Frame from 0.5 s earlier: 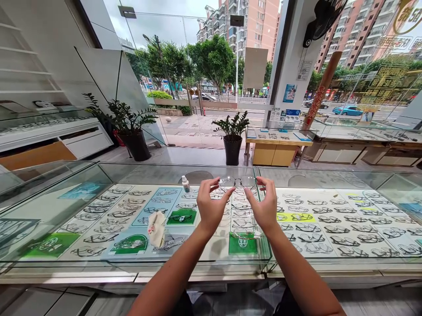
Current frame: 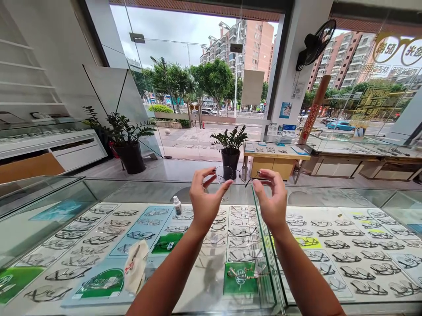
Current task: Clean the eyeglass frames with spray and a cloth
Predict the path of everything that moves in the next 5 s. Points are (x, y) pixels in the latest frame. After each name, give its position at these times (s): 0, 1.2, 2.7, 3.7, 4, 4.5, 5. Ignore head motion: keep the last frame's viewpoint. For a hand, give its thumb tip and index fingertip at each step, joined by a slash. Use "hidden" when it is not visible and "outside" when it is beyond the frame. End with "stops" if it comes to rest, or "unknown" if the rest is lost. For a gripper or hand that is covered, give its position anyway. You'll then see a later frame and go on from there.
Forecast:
thin-rimmed eyeglasses: (238, 176) (234, 178) (233, 197) (224, 197) (222, 200) (222, 202) (221, 198)
left hand: (231, 180)/(216, 168) (231, 180)/(220, 169) (228, 198)/(228, 199) (220, 199)/(220, 199) (217, 201)/(217, 202) (216, 205)/(216, 205) (217, 198)/(217, 198)
right hand: (256, 181)/(260, 172) (256, 173)/(256, 173) (236, 196)/(235, 197) (281, 226)/(284, 218) (277, 224)/(286, 214) stops

